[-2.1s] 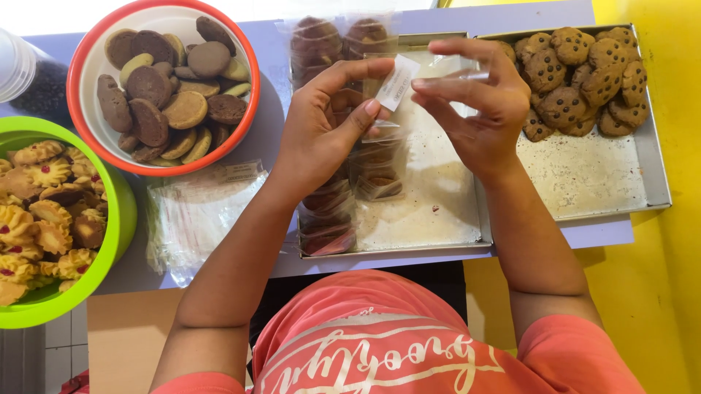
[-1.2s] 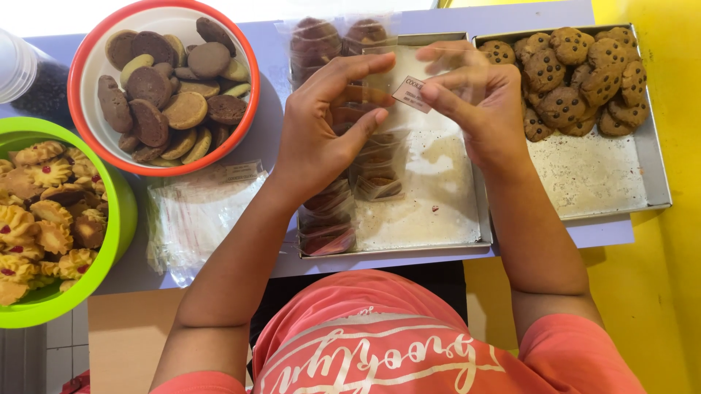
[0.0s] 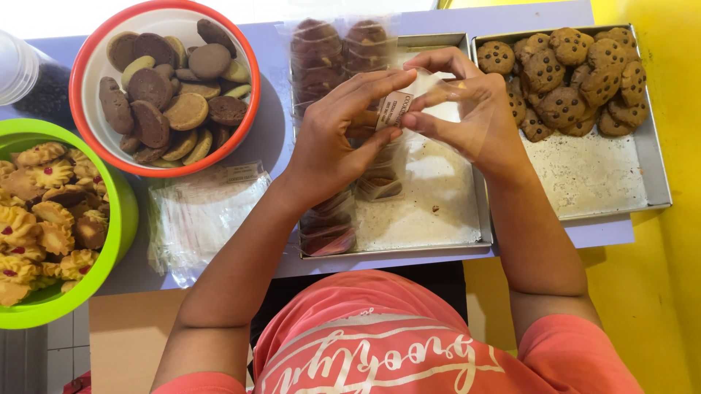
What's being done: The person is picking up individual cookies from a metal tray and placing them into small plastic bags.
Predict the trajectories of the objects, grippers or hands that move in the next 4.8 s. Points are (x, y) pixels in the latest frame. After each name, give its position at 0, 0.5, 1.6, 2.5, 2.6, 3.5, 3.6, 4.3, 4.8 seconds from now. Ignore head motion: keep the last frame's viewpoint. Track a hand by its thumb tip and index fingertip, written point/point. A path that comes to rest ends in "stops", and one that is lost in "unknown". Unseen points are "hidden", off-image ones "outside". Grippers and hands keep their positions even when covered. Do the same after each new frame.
small clear plastic bag with label: (422, 104) (403, 99) (402, 86) (402, 78) (403, 78) (388, 74) (382, 72) (382, 68) (377, 63)
chocolate chip cookie: (571, 45) (571, 45) (571, 45) (571, 45) (571, 45) (571, 45) (571, 45) (584, 17) (473, 30)
left hand: (396, 125)/(412, 77) (400, 117)/(378, 41) (374, 102)/(391, 61) (393, 116)/(396, 52) (396, 118)/(399, 54) (381, 92)/(386, 84) (377, 89)/(380, 81) (372, 83)/(378, 77) (362, 78)/(370, 66)
right hand: (402, 118)/(407, 111) (421, 106)/(422, 95) (413, 107)/(408, 105) (417, 100)/(398, 97) (415, 102)/(394, 98) (521, 27)/(528, 13) (574, 25)/(587, 20) (557, 30)/(583, 4) (482, 29)/(484, 5)

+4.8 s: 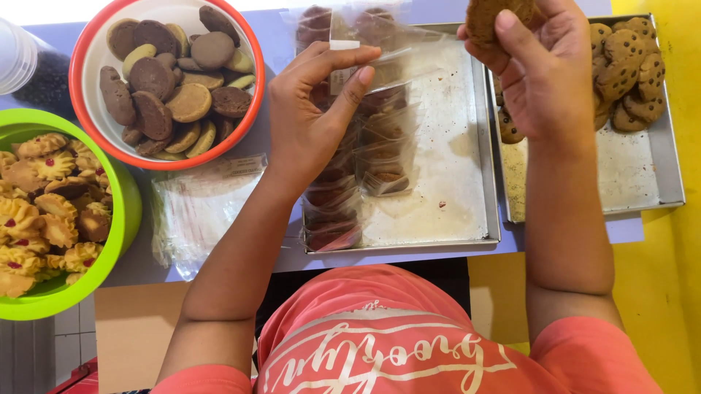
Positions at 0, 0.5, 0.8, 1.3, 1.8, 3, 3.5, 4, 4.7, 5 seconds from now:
small clear plastic bag with label: (386, 53) (379, 50) (391, 58) (399, 71) (404, 77) (400, 94) (387, 81) (407, 91) (403, 110) (404, 113)
chocolate chip cookie: (496, 19) (444, 38) (437, 49) (412, 76) (408, 84) (388, 104) (376, 102) (399, 110) (402, 114) (402, 117)
left hand: (370, 69)/(378, 56) (366, 64)/(372, 44) (378, 77)/(382, 48) (405, 101)/(397, 44) (380, 82)/(388, 23) (401, 107)/(399, 79) (388, 85)/(386, 85) (414, 115)/(421, 114) (403, 94)/(389, 104) (397, 93)/(385, 99)
right hand: (498, 16)/outside (448, 48)/(479, 26) (446, 57)/(462, 33) (429, 75)/(442, 57) (426, 85)/(444, 68) (447, 106)/(423, 79) (480, 73)/(426, 90) (418, 95)/(407, 85) (417, 103)/(414, 92) (416, 105)/(423, 101)

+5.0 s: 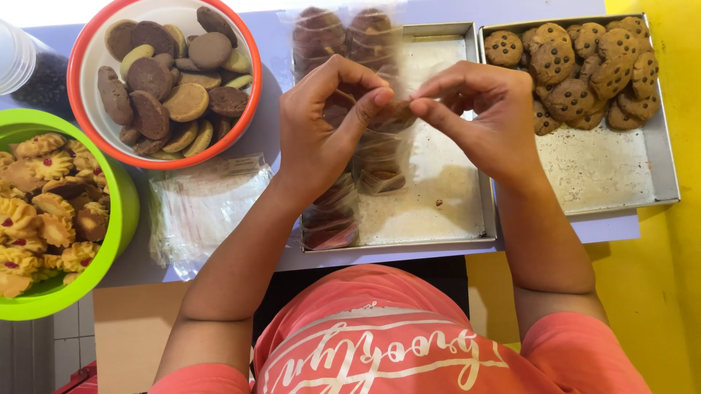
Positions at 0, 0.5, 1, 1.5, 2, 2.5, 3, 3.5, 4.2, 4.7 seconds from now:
small clear plastic bag with label: (396, 109) (417, 206) (396, 198) (382, 188) stops
chocolate chip cookie: (394, 112) (417, 205) (396, 198) (382, 190) stops
small clear plastic bag with label: hidden hidden hidden hidden hidden (219, 199) (208, 187) (352, 129) (389, 101) (443, 66)
small clear plastic bag with label: hidden hidden hidden hidden hidden (219, 199) (208, 187) (349, 129) (363, 100) (241, 150)
left hand: (391, 90)/(380, 97) (381, 186)/(365, 165) (376, 173)/(367, 167) (253, 158)/(244, 157) (247, 227)/(217, 189) (227, 211)/(219, 206) (186, 191)/(176, 195) (324, 113)/(322, 93) (385, 119)/(365, 65) (211, 140)/(215, 123)
right hand: (410, 104)/(417, 100) (441, 197)/(441, 198) (394, 206)/(403, 181) (384, 200)/(406, 186) (386, 205)/(414, 179) (394, 212)/(424, 171) (432, 202)/(463, 128) (386, 152)/(405, 49) (400, 86)/(403, 77) (453, 47)/(472, 12)

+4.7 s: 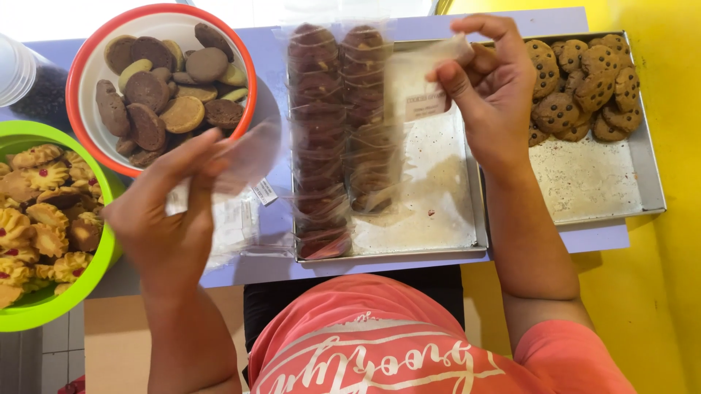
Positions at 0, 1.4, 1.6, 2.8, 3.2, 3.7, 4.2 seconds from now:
small clear plastic bag with label: (430, 82) (380, 110) (376, 109) (372, 138) (368, 148) (366, 136) (360, 102)
small clear plastic bag with label: (235, 162) (200, 217) stops
left hand: (207, 152)/(210, 137) (375, 113)/(375, 109) (370, 121)/(379, 102) (363, 126)/(373, 124) (367, 123)/(356, 135) (369, 124)/(360, 116) (358, 106)/(343, 68)
right hand: (439, 65)/(457, 33) (382, 102)/(393, 101) (375, 110)/(383, 107) (382, 122)/(398, 96) (380, 118)/(386, 120) (376, 126)/(389, 122) (386, 109)/(396, 100)

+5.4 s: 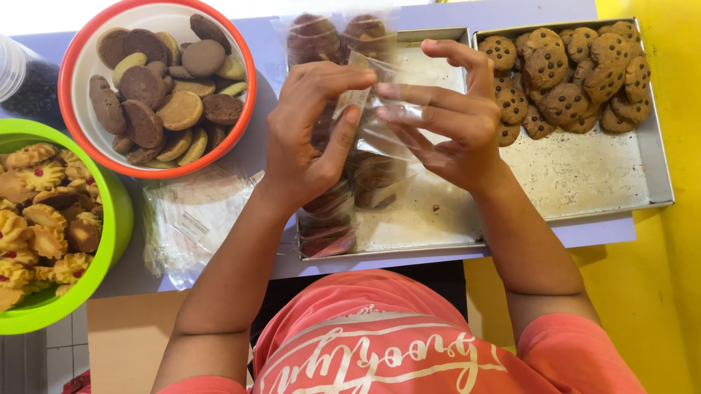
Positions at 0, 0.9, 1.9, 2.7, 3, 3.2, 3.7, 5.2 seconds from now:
small clear plastic bag with label: (378, 107) (368, 109) (362, 102) (360, 98) (358, 90) (358, 84) (360, 70) (372, 91)
chocolate chip cookie: hidden hidden hidden hidden (509, 8) (417, 59) (390, 69) (381, 89)
left hand: (356, 106)/(369, 83) (363, 98)/(363, 100) (348, 86)/(350, 90) (344, 84)/(346, 89) (340, 80)/(342, 85) (333, 76)/(337, 79) (339, 79)/(345, 73) (328, 83)/(328, 89)
right hand: (384, 116)/(380, 113) (383, 142)/(390, 118) (487, 72)/(498, 34) (511, 37)/(516, 30) (513, 9)/(533, 3) (423, 68)/(432, 45) (404, 79)/(415, 55) (397, 94)/(417, 74)

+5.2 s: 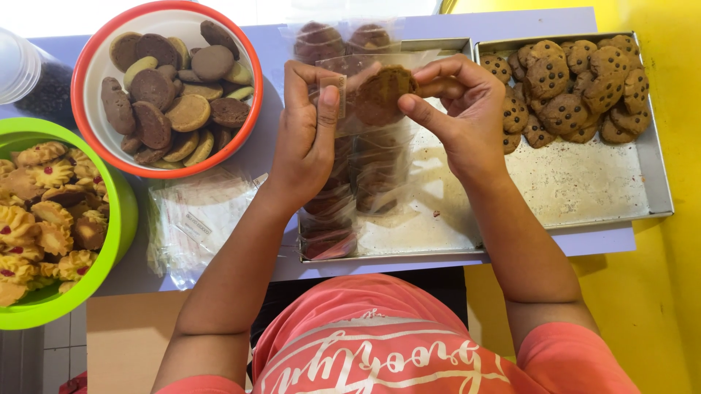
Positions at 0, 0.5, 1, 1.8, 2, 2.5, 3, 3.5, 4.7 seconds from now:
small clear plastic bag with label: (375, 96) (376, 105) (377, 106) (401, 94) (393, 113) (393, 136) (416, 217) (384, 211) (381, 212)
chocolate chip cookie: (383, 95) (377, 102) (371, 106) (396, 109) (395, 127) (391, 138) (416, 219) (384, 212) (380, 213)
left hand: (333, 88)/(332, 94) (347, 104)/(352, 83) (372, 116)/(374, 103) (370, 123)/(409, 124) (378, 129)/(364, 62) (381, 137)/(376, 137) (260, 76)/(267, 72) (166, 168)/(161, 166) (208, 213)/(205, 204)
right hand: (399, 100)/(419, 81) (389, 109)/(405, 92) (391, 116)/(403, 100) (413, 114)/(424, 63) (410, 129)/(434, 65) (407, 136)/(405, 130) (434, 212)/(423, 208) (390, 224)/(399, 211) (457, 188)/(479, 155)

